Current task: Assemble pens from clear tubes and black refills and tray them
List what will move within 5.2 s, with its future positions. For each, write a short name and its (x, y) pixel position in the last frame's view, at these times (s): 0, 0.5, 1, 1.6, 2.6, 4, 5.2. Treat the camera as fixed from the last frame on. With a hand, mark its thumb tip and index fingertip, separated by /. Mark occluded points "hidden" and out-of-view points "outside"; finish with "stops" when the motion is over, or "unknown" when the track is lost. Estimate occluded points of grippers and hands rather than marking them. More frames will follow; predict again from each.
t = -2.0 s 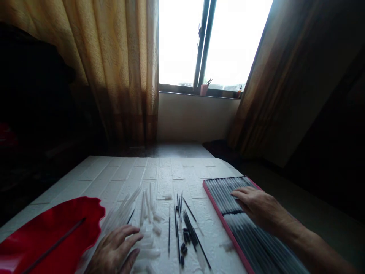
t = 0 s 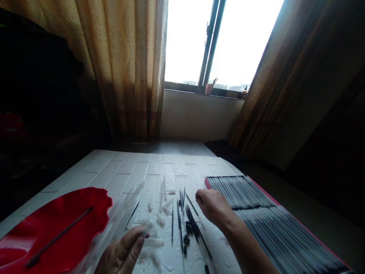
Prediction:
clear pen tube: hidden hidden hidden (144, 244) (156, 246) (155, 246) (157, 250)
black pen refill: (192, 204) (197, 198) (173, 213) (159, 236) hidden hidden hidden
small black pen plug: hidden hidden hidden hidden (173, 242) (164, 242) (164, 248)
right hand: (196, 201)/(195, 207) (204, 205)/(201, 205) (185, 211)/(178, 211) (171, 227)/(162, 229) (180, 243)/(170, 246) (163, 235)/(166, 246) (166, 245)/(170, 256)

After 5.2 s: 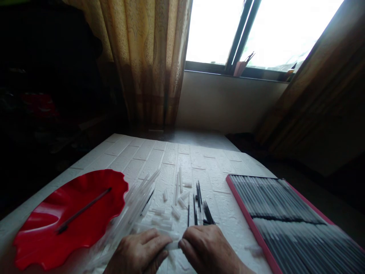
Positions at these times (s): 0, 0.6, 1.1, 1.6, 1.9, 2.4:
right hand: (182, 242)/(186, 254) (183, 239)/(185, 249) (190, 243)/(185, 245) (185, 241)/(187, 250) (189, 247)/(182, 243) (185, 246)/(185, 250)

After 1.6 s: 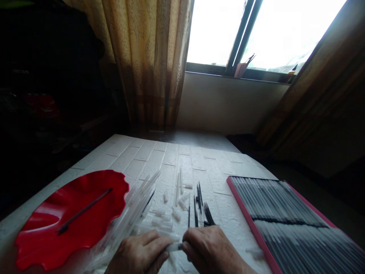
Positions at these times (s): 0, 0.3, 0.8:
right hand: (185, 243)/(188, 252) (190, 249)/(183, 245) (186, 248)/(185, 251)

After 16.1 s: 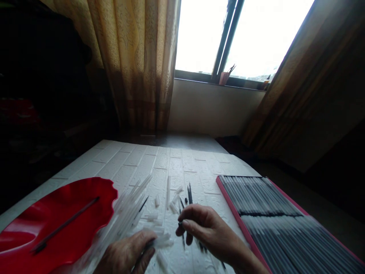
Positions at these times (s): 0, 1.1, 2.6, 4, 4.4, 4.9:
small black pen plug: (180, 225) (170, 233) stops
right hand: (178, 224)/(180, 226) (173, 237)/(169, 238) (172, 237)/(166, 232) (171, 232)/(170, 237) (173, 237)/(170, 239) (175, 238)/(169, 237)

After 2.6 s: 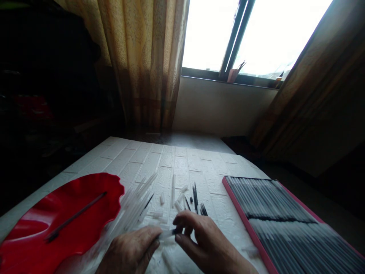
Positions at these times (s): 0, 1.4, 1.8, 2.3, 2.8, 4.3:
small black pen plug: (175, 231) (173, 232) (174, 232) (175, 232) (174, 232) (183, 222)
left hand: (162, 246)/(167, 235) (160, 245)/(166, 234) (159, 247)/(165, 236) (159, 245)/(165, 234) (160, 246)/(166, 237) (158, 242)/(160, 237)
right hand: (178, 235)/(172, 230) (177, 231)/(176, 235) (179, 236)/(175, 237) (180, 236)/(174, 235) (177, 236)/(178, 240) (188, 226)/(186, 229)

